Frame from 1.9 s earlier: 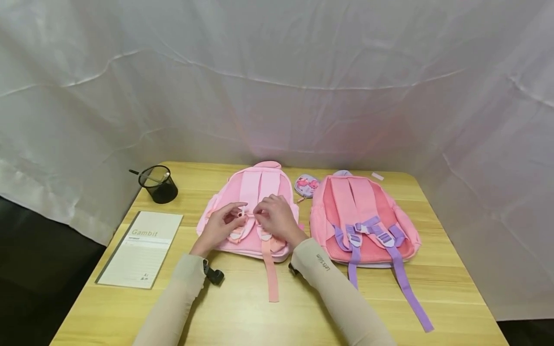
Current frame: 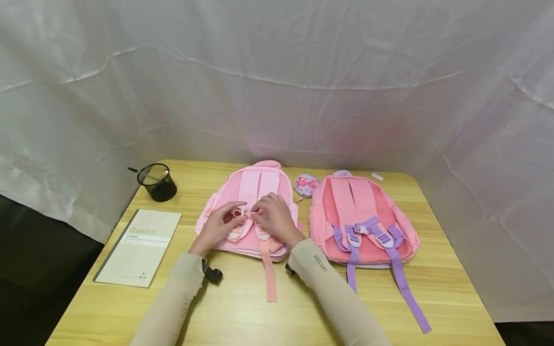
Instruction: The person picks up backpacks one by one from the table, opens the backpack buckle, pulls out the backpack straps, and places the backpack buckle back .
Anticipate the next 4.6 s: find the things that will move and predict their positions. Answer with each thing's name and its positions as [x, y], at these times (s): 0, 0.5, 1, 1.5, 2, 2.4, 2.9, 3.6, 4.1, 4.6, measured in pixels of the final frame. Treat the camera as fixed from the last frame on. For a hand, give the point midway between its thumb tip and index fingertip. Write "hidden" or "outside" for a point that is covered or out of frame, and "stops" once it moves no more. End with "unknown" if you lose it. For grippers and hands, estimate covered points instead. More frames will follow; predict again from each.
left hand: [247, 210] [247, 211] [247, 211] [246, 211] [244, 212] [244, 212] [247, 221] stops

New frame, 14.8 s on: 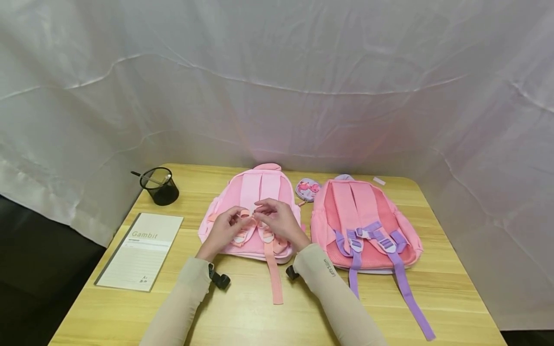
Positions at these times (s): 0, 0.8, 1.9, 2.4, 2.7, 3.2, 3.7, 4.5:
white plastic backpack buckle: [247, 212] [247, 208] [252, 204] [253, 202] [251, 202] [254, 202] [259, 200] [264, 200]
left hand: [252, 217] [255, 223] [255, 227] [256, 222] [258, 217] [259, 221] [260, 224] [262, 226]
right hand: [256, 210] [256, 209] [257, 205] [258, 203] [258, 204] [259, 203] [262, 199] [267, 200]

